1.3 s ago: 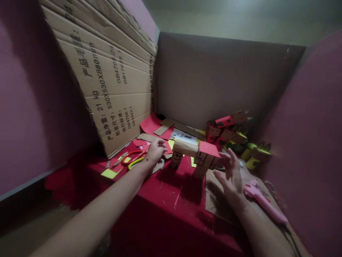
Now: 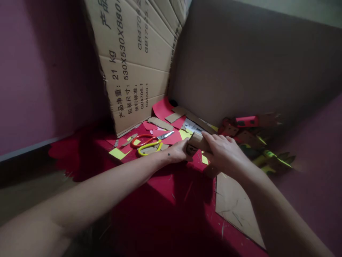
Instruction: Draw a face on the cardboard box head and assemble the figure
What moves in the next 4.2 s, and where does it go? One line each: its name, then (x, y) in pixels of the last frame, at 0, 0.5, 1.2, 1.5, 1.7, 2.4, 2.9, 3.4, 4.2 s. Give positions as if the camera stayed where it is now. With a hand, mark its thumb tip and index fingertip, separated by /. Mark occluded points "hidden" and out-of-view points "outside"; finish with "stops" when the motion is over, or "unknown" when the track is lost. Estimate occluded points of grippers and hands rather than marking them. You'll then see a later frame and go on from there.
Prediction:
short cardboard tube with black print: (190, 151) (190, 152) (191, 152) (192, 152) (191, 152) (188, 153) (185, 152) (183, 150) (188, 151)
cardboard figure with red-topped box head: (203, 144) (202, 145) (213, 148) (212, 148) (212, 148) (212, 148) (211, 147) (210, 148) (208, 148)
left hand: (193, 161)/(197, 146) (192, 165)/(196, 147) (195, 165)/(198, 146) (197, 164)/(200, 146) (197, 164)/(200, 148) (194, 167)/(193, 151) (192, 169)/(192, 151) (191, 163)/(189, 150) (196, 163)/(195, 149)
right hand: (206, 151)/(202, 135) (204, 153)/(202, 133) (214, 156)/(218, 129) (212, 160)/(215, 132) (212, 162)/(217, 132) (215, 157)/(218, 133) stops

